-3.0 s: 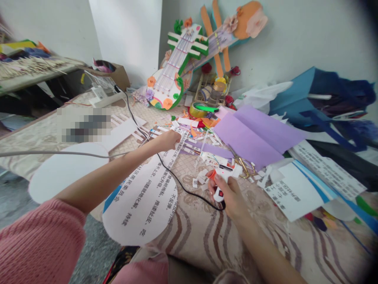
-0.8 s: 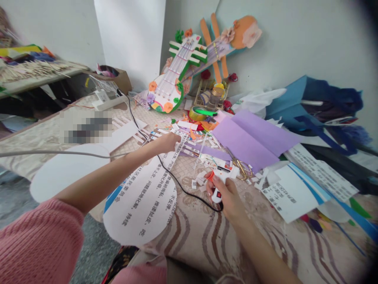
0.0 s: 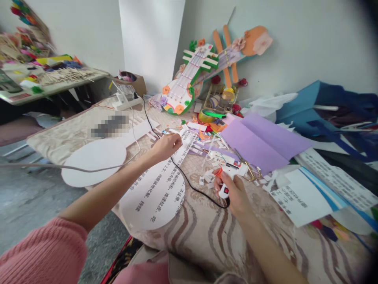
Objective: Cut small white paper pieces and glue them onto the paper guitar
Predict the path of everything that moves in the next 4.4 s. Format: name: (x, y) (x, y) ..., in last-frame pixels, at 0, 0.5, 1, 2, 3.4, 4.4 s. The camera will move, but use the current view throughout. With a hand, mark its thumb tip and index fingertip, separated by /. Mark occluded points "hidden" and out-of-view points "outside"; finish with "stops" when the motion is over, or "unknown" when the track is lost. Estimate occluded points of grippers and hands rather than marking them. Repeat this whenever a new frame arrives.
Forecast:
white and orange hot glue gun: (230, 173) (229, 177) (229, 171) (238, 170) (238, 175) (225, 178)
small white paper piece with print: (201, 181) (201, 181) (201, 181) (201, 181) (190, 162) (187, 160)
left hand: (179, 144)/(179, 146) (159, 151)/(161, 150) (157, 160)/(159, 155) (161, 179)/(164, 161) (192, 161)/(193, 159) (189, 165)/(191, 157)
right hand: (220, 173)/(214, 175) (221, 176)/(216, 180) (226, 172)/(217, 175) (240, 172)/(236, 174) (243, 175)/(230, 178) (220, 181)/(211, 181)

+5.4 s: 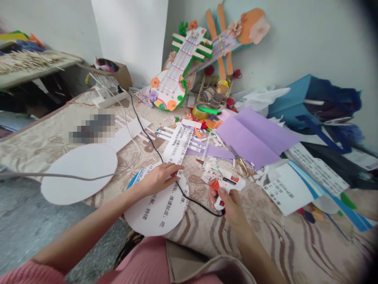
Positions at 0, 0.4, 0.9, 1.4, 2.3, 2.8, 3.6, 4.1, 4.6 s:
white and orange hot glue gun: (226, 183) (227, 179) (207, 188) (211, 185) (204, 174) (204, 174) (203, 180) stops
small white paper piece with print: (180, 170) (171, 175) (158, 182) (143, 189) (183, 180) (185, 183) (169, 159) stops
left hand: (178, 176)/(184, 170) (169, 179)/(176, 172) (144, 187)/(147, 177) (144, 195)/(144, 183) (180, 186)/(184, 174) (181, 188)/(184, 180) (168, 164)/(169, 157) (169, 165)/(170, 159) (169, 167)/(171, 160)
right hand: (218, 187)/(210, 187) (221, 181)/(210, 181) (200, 190)/(192, 194) (205, 185)/(201, 197) (187, 180)/(192, 174) (187, 181)/(192, 174) (195, 186)/(188, 187) (192, 187)/(192, 205) (194, 185)/(192, 205)

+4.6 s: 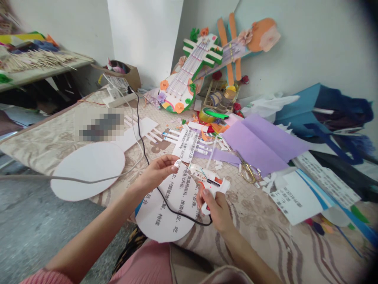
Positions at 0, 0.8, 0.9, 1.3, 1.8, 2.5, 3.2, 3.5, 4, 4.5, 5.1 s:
small white paper piece with print: (178, 163) (170, 155) (172, 155) (176, 154) (178, 153) hidden hidden hidden hidden hidden hidden
left hand: (178, 168)/(180, 161) (171, 161)/(169, 154) (171, 161)/(170, 154) (171, 158)/(176, 154) stops
right hand: (203, 188)/(200, 208) (207, 185)/(198, 187) (209, 184)/(200, 186) (210, 182)/(201, 186) (211, 183)/(202, 186) stops

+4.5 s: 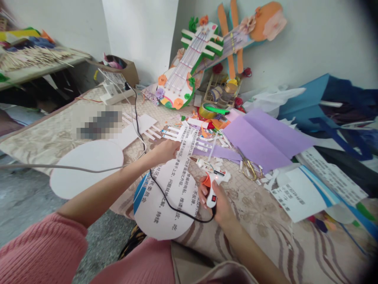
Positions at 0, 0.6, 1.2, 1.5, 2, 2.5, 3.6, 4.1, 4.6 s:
white and orange hot glue gun: (216, 177) (216, 178) (216, 177) (216, 177) (216, 177) (216, 177) (245, 187) (242, 186) (240, 184)
small white paper piece: hidden hidden hidden hidden hidden hidden (212, 179) (213, 178) (201, 169)
left hand: (172, 156)/(176, 154) (172, 155)/(176, 154) (172, 156)/(176, 154) (172, 156)/(177, 154) (171, 155)/(176, 154) (172, 157)/(178, 151) (211, 183)/(209, 177) (214, 181)/(209, 176) (202, 175)/(201, 168)
right hand: (212, 181)/(203, 181) (213, 181)/(203, 181) (213, 181)/(203, 181) (213, 180)/(203, 182) (213, 181)/(203, 182) (213, 181)/(202, 182) (256, 187)/(237, 185) (251, 186)/(232, 184) (237, 186)/(222, 184)

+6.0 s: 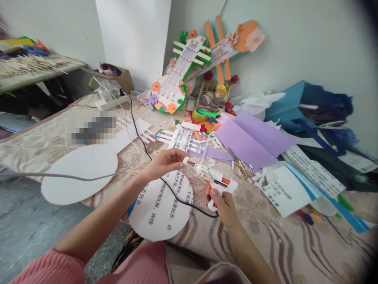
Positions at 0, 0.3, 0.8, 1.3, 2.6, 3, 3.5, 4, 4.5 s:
small white paper piece: (185, 160) (185, 159) (184, 160) (184, 162) (182, 151) hidden hidden hidden hidden
left hand: (187, 166)/(188, 158) (186, 165)/(187, 158) (185, 167)/(186, 158) (184, 167)/(186, 159) (176, 158)/(178, 156) (176, 160)/(179, 158) stops
right hand: (211, 188)/(207, 201) (210, 189)/(208, 203) (211, 187)/(208, 201) (212, 184)/(206, 196) (213, 182)/(204, 187) (214, 181)/(205, 186) stops

